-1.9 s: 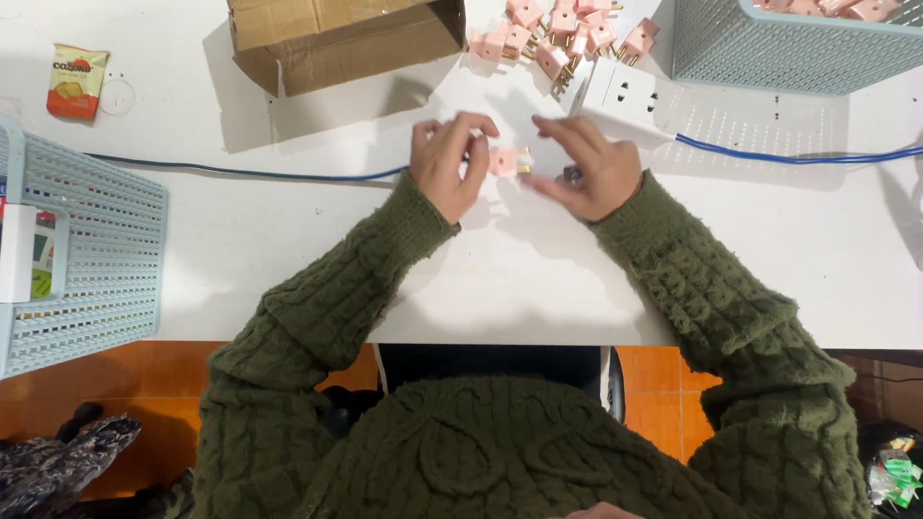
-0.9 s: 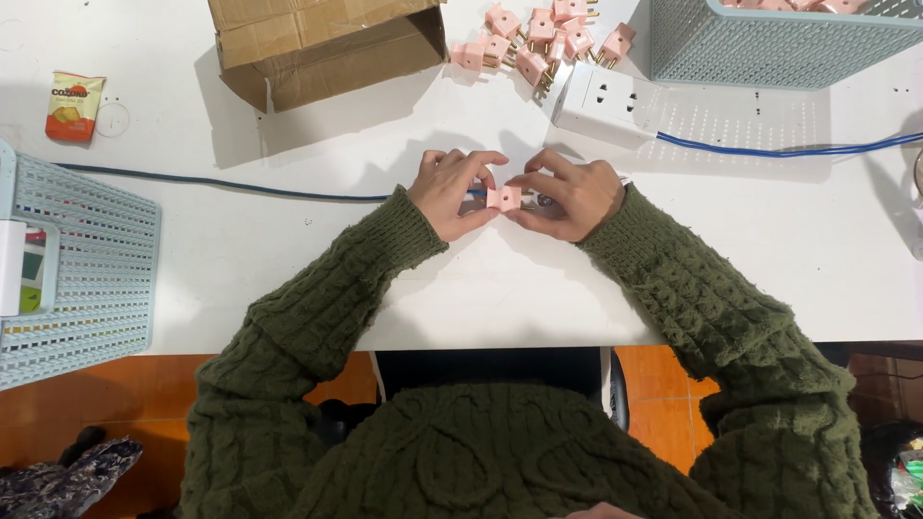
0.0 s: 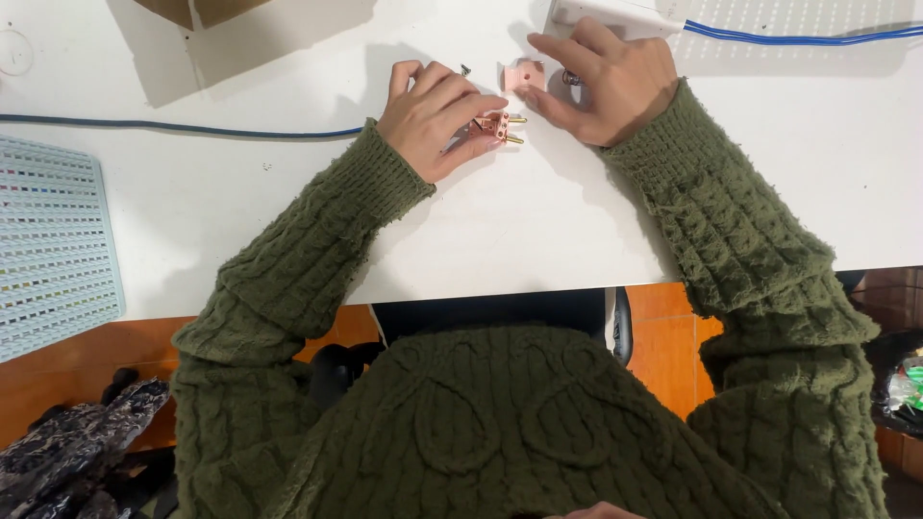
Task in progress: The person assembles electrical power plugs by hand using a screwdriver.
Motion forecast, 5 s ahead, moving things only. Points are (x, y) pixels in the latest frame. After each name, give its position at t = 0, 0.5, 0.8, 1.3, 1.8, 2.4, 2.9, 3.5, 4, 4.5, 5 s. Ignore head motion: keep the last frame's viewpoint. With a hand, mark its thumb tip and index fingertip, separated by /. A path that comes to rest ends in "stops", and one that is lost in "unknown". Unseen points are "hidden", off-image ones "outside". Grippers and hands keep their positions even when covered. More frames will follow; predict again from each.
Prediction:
pink plug body on blue cable: (495, 127) (492, 117) (494, 111) (495, 113) (496, 125) (504, 123) (501, 121) (499, 121) (499, 120) (505, 111) (509, 120)
small pink pin retainer strip: (505, 128) (503, 118) (502, 113) (504, 112) (557, 50) (558, 61) (558, 61) (558, 61) (558, 61) (558, 61) hidden
clear-handled screwdriver: (573, 78) (550, 104) (543, 106) (545, 109) (599, 63) (608, 35) (549, 126) (548, 126) (554, 116) (575, 8) (551, 57)
left hand: (499, 135)/(499, 109) (501, 130)/(492, 109) (503, 131)/(491, 98) (504, 135)/(492, 98) (505, 132)/(482, 109) (506, 124)/(486, 122) (500, 115)/(485, 127) (499, 120)/(494, 120) (489, 114)/(491, 131) (501, 113)/(498, 123) (503, 122)/(494, 130)
right hand: (523, 95)/(535, 37) (503, 137)/(519, 95) (504, 130)/(509, 100) (506, 130)/(509, 98) (547, 69)/(567, 38) (599, 41)/(572, 16) (514, 136)/(520, 123) (512, 133)/(527, 125) (518, 126)/(517, 106) (558, 25)/outside (540, 65)/(541, 18)

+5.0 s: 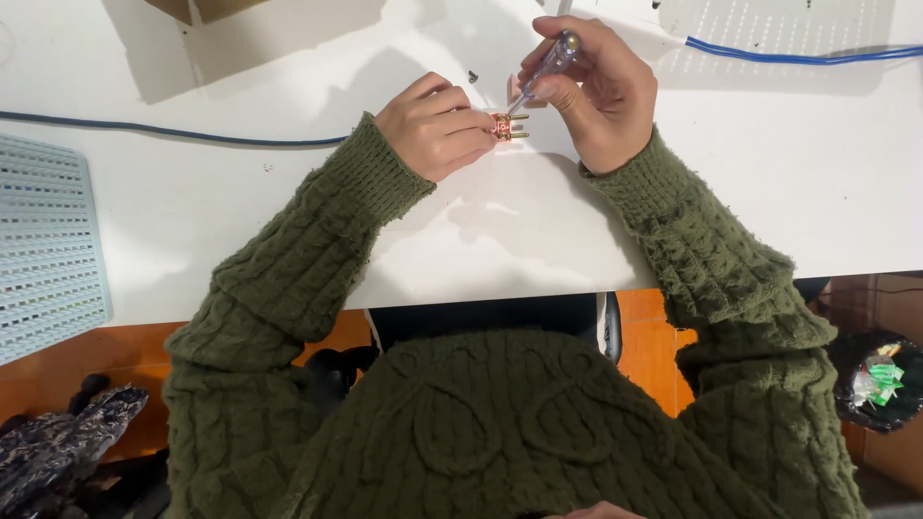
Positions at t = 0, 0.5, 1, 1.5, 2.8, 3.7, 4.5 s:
pink plug body on blue cable: (502, 127) (502, 127) (502, 127) (502, 124) (490, 152) (487, 140) (492, 126)
clear-handled screwdriver: (548, 68) (541, 74) (529, 78) (528, 76) (498, 149) (509, 108) (509, 85)
left hand: (496, 128)/(488, 137) (497, 129)/(487, 136) (496, 124)/(487, 135) (497, 120)/(491, 133) (485, 161)/(477, 160) (484, 149)/(476, 151) (489, 135)/(483, 138)
right hand: (537, 76)/(538, 30) (526, 87)/(533, 41) (504, 94)/(522, 54) (531, 80)/(525, 40) (492, 147)/(491, 110) (506, 109)/(497, 71) (507, 108)/(501, 83)

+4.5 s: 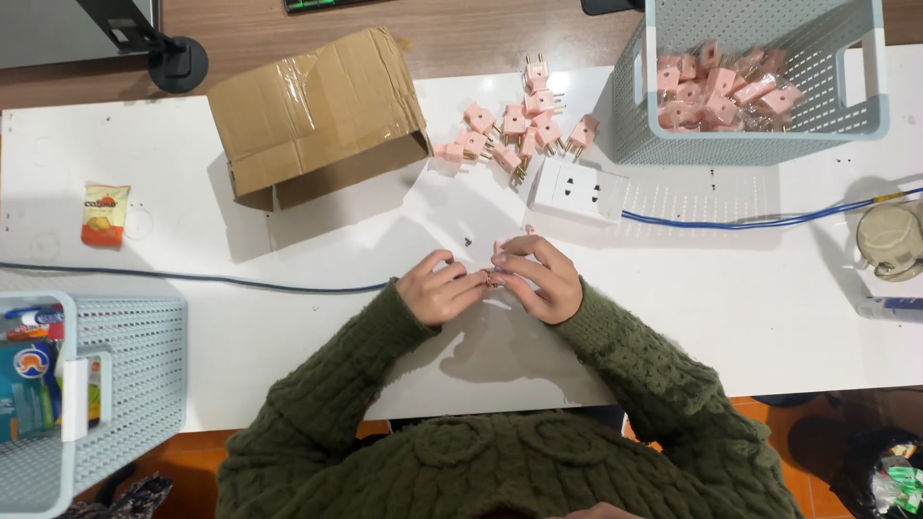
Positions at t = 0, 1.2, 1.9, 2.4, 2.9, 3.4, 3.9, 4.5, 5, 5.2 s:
pink plug body on blue cable: (490, 280) (508, 303) stops
clear-handled screwdriver: (500, 261) (522, 304) (523, 297) (517, 297) (523, 292) (527, 294) (530, 294) (528, 297) stops
left hand: (487, 288)/(483, 288) (503, 302)/(504, 310) (495, 299)/(503, 307) (501, 304)/(496, 307) (500, 306)/(499, 308) (499, 306)/(499, 307) (506, 306)/(501, 309) (508, 303)/(495, 309) (496, 294)/(491, 309) (496, 295)/(493, 307)
right hand: (499, 277)/(494, 261) (526, 309)/(508, 284) (528, 300)/(516, 274) (515, 300)/(508, 279) (524, 295)/(517, 270) (528, 295)/(522, 266) (520, 299)/(519, 270) (527, 304)/(526, 268) (518, 302)/(520, 283) (516, 306)/(516, 285)

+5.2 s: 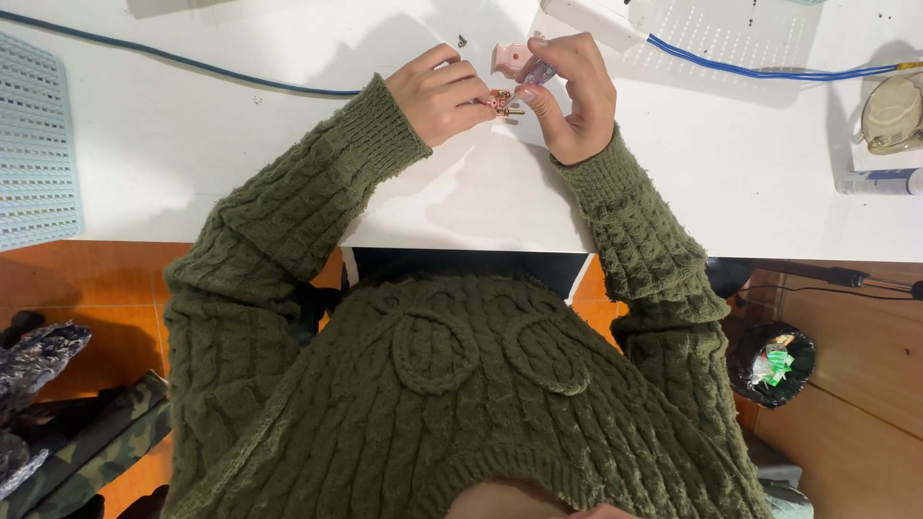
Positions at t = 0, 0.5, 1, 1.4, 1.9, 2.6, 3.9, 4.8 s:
right hand: (525, 85)/(532, 48) (527, 88)/(527, 46) (517, 88)/(518, 46) (514, 94)/(514, 55) (516, 91)/(514, 53) (520, 91)/(518, 55) (518, 95)/(516, 62) (533, 89)/(522, 51)

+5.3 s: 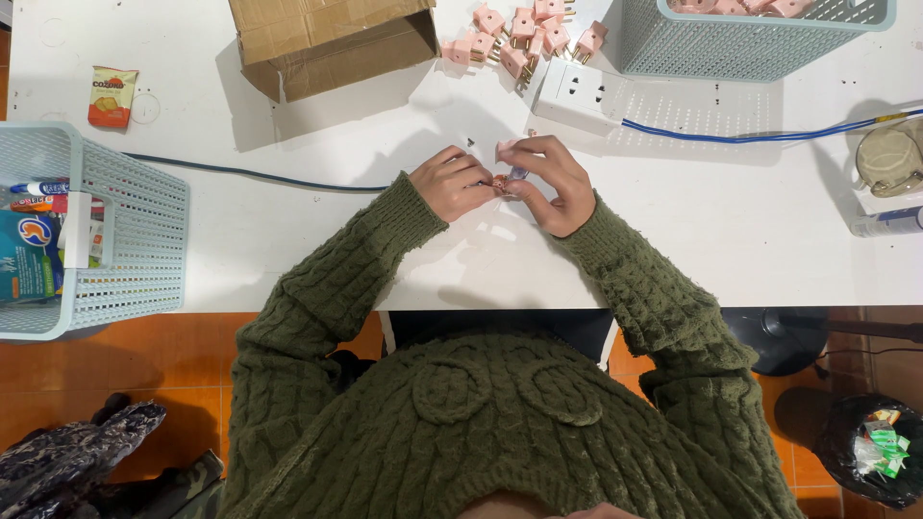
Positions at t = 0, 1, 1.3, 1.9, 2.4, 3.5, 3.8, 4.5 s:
clear-handled screwdriver: (516, 174) (517, 170) (516, 171) (516, 173) (516, 171) (517, 173) (514, 178) (550, 170)
right hand: (509, 181)/(500, 154) (519, 174)/(505, 146) (518, 174)/(503, 149) (514, 178)/(506, 155) (516, 177)/(506, 149) (514, 179)/(506, 149) (508, 185)/(504, 156) (523, 169)/(523, 152)

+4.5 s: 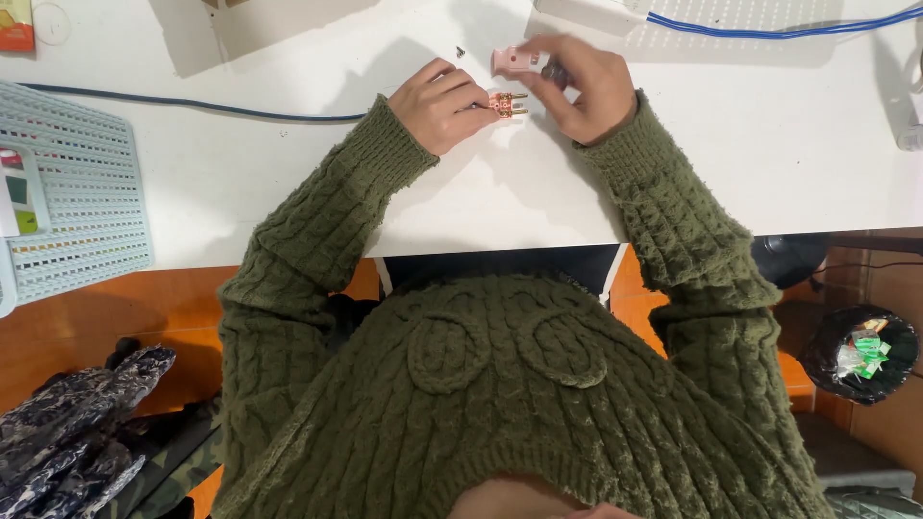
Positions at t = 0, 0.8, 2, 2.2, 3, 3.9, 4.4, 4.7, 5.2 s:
clear-handled screwdriver: (555, 75) (525, 91) stops
right hand: (522, 74)/(522, 53) (506, 99)/(504, 85) (510, 96)/(509, 82) (511, 94)/(516, 84) (510, 95)/(510, 83) stops

